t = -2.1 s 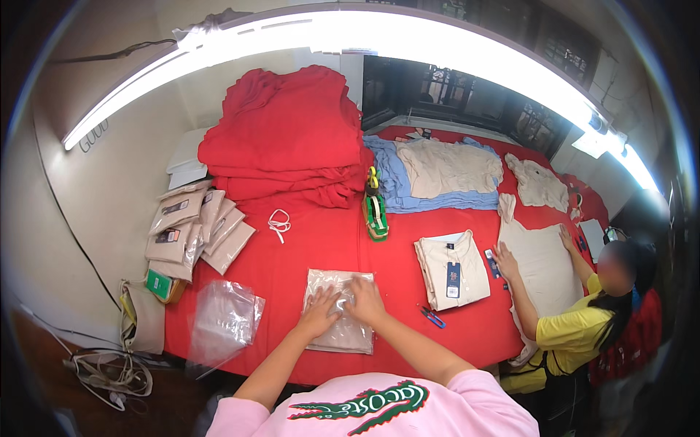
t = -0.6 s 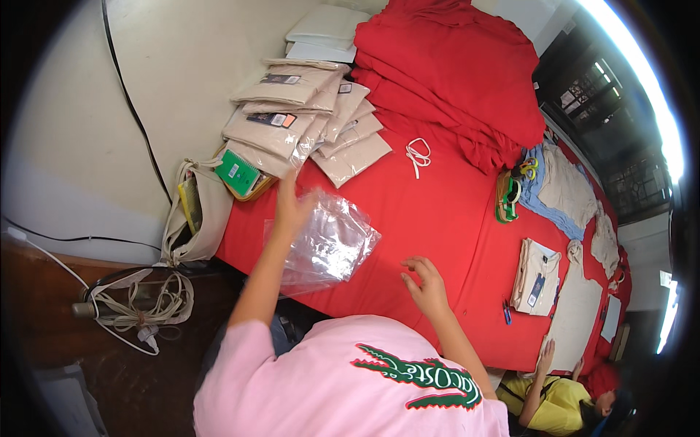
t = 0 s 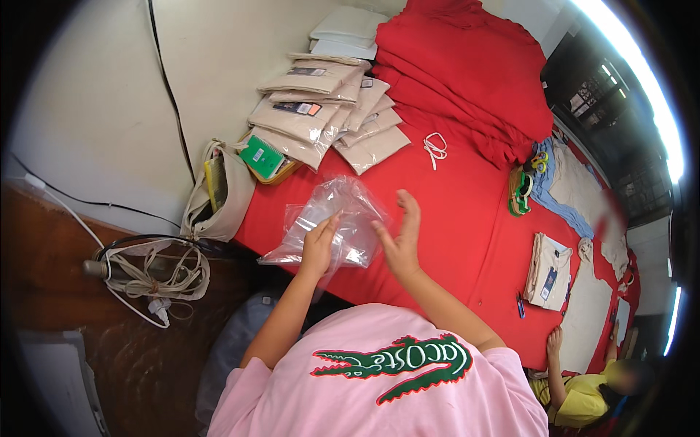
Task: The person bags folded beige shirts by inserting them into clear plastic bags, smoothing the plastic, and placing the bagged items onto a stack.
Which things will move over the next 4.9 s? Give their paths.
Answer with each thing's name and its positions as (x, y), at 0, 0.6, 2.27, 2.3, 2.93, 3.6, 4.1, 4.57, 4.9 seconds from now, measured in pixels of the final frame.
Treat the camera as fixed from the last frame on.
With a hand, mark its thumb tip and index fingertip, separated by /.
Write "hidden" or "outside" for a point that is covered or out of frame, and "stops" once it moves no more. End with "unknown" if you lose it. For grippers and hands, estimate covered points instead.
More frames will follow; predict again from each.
clear plastic bag: (334, 224) (375, 237) (427, 270) (433, 275) (467, 410) (489, 405) (510, 400) (466, 323) (439, 320)
folded beige shirt with tags: (549, 272) (549, 272) (549, 272) (549, 272) (549, 272) (545, 265) (442, 293) (448, 300) (448, 300)
pile of clear plastic bags: (323, 235) (361, 247) (372, 215) (372, 214) (370, 223) stops
left hand: (338, 221)/(345, 216) (401, 198)/(405, 203) (395, 218)/(394, 189) (394, 218)/(394, 188) (507, 282)/(500, 290) (531, 264)/(527, 250) (414, 295)/(408, 277) (413, 288)/(419, 289) (420, 275)/(418, 265)
right hand: (378, 222)/(401, 195) (389, 263)/(370, 250) (473, 296)/(466, 301) (478, 301)/(470, 306) outside/(467, 433) (471, 428)/(466, 427) (534, 393)/(531, 386) (438, 348)/(433, 337) (424, 353)/(416, 347)

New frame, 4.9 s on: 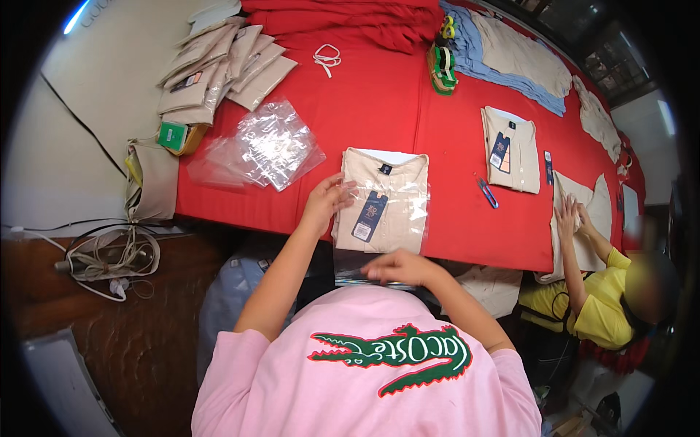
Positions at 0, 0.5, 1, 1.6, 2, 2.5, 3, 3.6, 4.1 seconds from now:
clear plastic bag: (380, 227) (377, 222) (411, 242) (436, 275) (399, 268) (384, 254) (378, 258) (367, 267) (378, 261)
left hand: (343, 183)/(345, 176) (362, 199)/(357, 174) (395, 227)/(397, 208) (423, 263)/(403, 285) (379, 264)/(382, 265) (343, 249)/(341, 246) (338, 246)/(337, 245) (325, 256)/(323, 252) (350, 234)/(345, 218)
right hand: (372, 269)/(367, 266) (405, 210)/(411, 204) (442, 225)/(437, 227) (472, 246)/(456, 248) (427, 241)/(422, 239) (416, 223)/(419, 219) (411, 236)/(414, 233) (408, 260)/(410, 254) (416, 246)/(420, 242)

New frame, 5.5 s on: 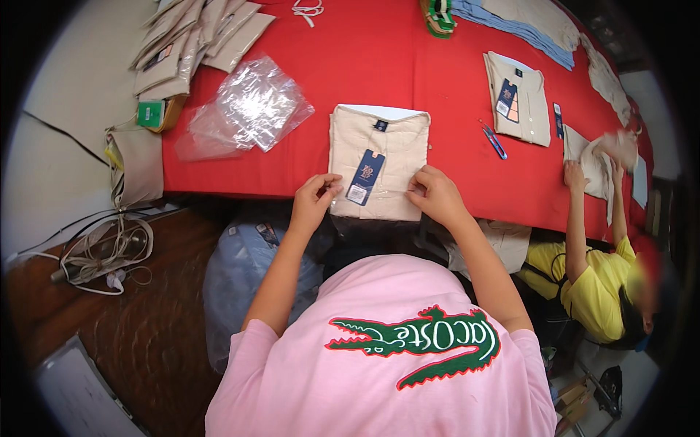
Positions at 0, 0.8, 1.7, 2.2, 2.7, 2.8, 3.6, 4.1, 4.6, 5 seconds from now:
clear plastic bag: (375, 216) (373, 209) (374, 196) (370, 195) (370, 190) (369, 190) (369, 197) (370, 193) (366, 184) (366, 183)
left hand: (339, 189)/(339, 179) (330, 176)/(330, 174) (335, 168)/(332, 162) (336, 159)/(333, 156) (338, 151)/(336, 146) (337, 150)/(336, 146) (354, 189)/(354, 185) (356, 186)/(357, 184) (352, 152)/(346, 150) (350, 152)/(344, 149)
right hand: (414, 192)/(416, 188) (406, 194)/(413, 189) (396, 116)/(402, 108) (382, 131)/(386, 112) (405, 174)/(413, 173) (406, 174)/(414, 171) (387, 130)/(391, 114) (374, 159)/(382, 108) (379, 132)/(378, 115) (401, 186)/(405, 176)

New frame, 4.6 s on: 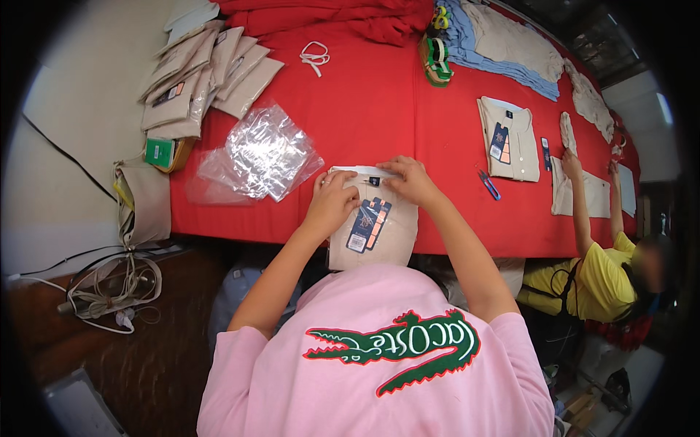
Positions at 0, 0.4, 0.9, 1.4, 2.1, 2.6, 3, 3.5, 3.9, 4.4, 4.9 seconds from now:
clear plastic bag: (372, 233) (371, 231) (377, 226) (377, 225) (382, 208) (392, 168) (391, 166) (396, 163) (399, 156) (397, 160) (386, 165)
folded beige shirt with tags: (373, 217) (373, 216) (376, 212) (377, 220) (385, 193) (392, 182) (392, 178) (396, 177) (399, 141) (398, 147) (385, 150)
left hand: (358, 203)/(352, 201) (355, 203)/(349, 199) (353, 186)/(347, 185) (353, 180)/(350, 177) (363, 154)/(356, 146) (364, 242)/(365, 232) (387, 224)/(404, 193) (396, 232)/(418, 197) (399, 179)/(411, 163) (369, 194)/(369, 186) (365, 200)/(361, 192)
right hand: (382, 183)/(380, 166) (404, 232)/(407, 223) (410, 202)/(407, 193) (406, 189)/(410, 187) (446, 162)/(448, 156) (421, 246)/(416, 235) (396, 256)/(392, 236) (393, 256)/(391, 236) (392, 255)/(390, 234) (396, 233)/(392, 211) (355, 196)/(352, 171)

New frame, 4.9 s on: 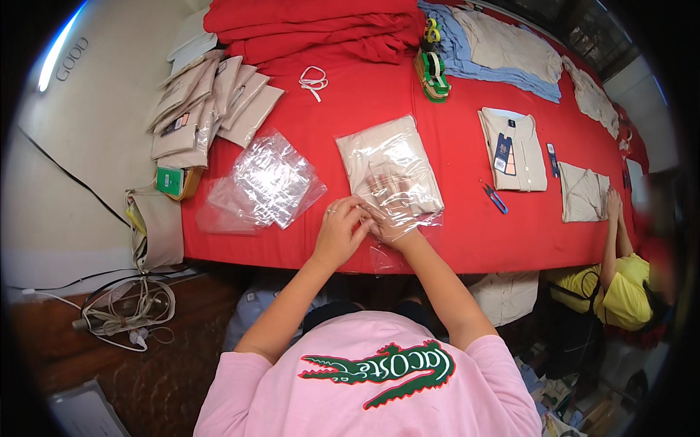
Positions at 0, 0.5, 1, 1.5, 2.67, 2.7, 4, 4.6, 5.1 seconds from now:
clear plastic bag: (390, 187) (395, 187) (397, 193) (402, 189) (406, 186) (406, 187) (408, 201) (398, 200) (393, 194)
folded beige shirt with tags: (389, 172) (393, 172) (395, 177) (400, 171) (409, 168) (408, 170) (411, 186) (398, 198) (393, 194)
left hand: (371, 223)/(366, 216) (391, 174)/(394, 148) (422, 171)/(421, 141) (424, 222)/(433, 183) (400, 231)/(413, 196) (399, 240)/(410, 204) (404, 239)/(419, 208) (373, 265)/(382, 242) (363, 209)/(369, 228)
right hand: (363, 219)/(358, 194) (379, 212)/(410, 178) (398, 262)/(409, 234) (448, 272)/(456, 262) (441, 267)/(443, 261) (439, 269)/(442, 262) (440, 273)/(442, 268) (446, 231)/(445, 225) (435, 203)/(435, 195)

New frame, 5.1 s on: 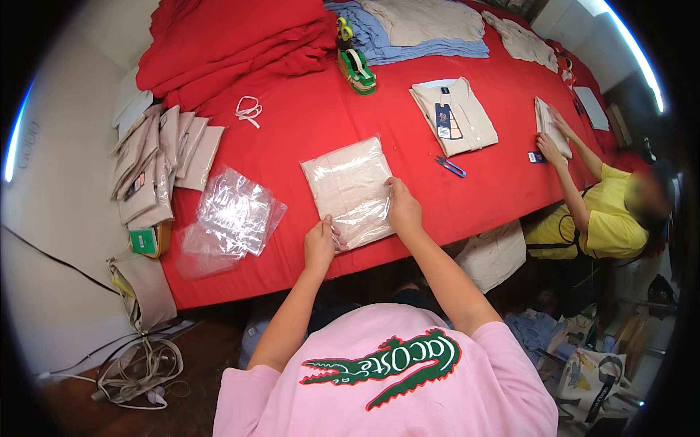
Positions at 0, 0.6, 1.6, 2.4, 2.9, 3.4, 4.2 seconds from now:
clear plastic bag: (350, 193) (360, 187) (368, 173) (364, 200) (223, 213) (110, 167) (100, 174)
folded beige shirt with tags: (350, 193) (360, 187) (368, 173) (364, 200) (223, 213) (110, 167) (100, 174)
left hand: (326, 216)/(338, 232) (347, 213)/(338, 191) (344, 205)/(322, 181) (325, 216)/(328, 211) (263, 217)/(256, 194) (121, 166)/(124, 164) (241, 235)/(243, 221)
right hand: (392, 189)/(390, 182) (395, 188)/(394, 169) (368, 207)/(367, 175) (386, 202)/(381, 172) (302, 169)/(298, 167) (366, 159)/(358, 164) (281, 223)/(275, 189)

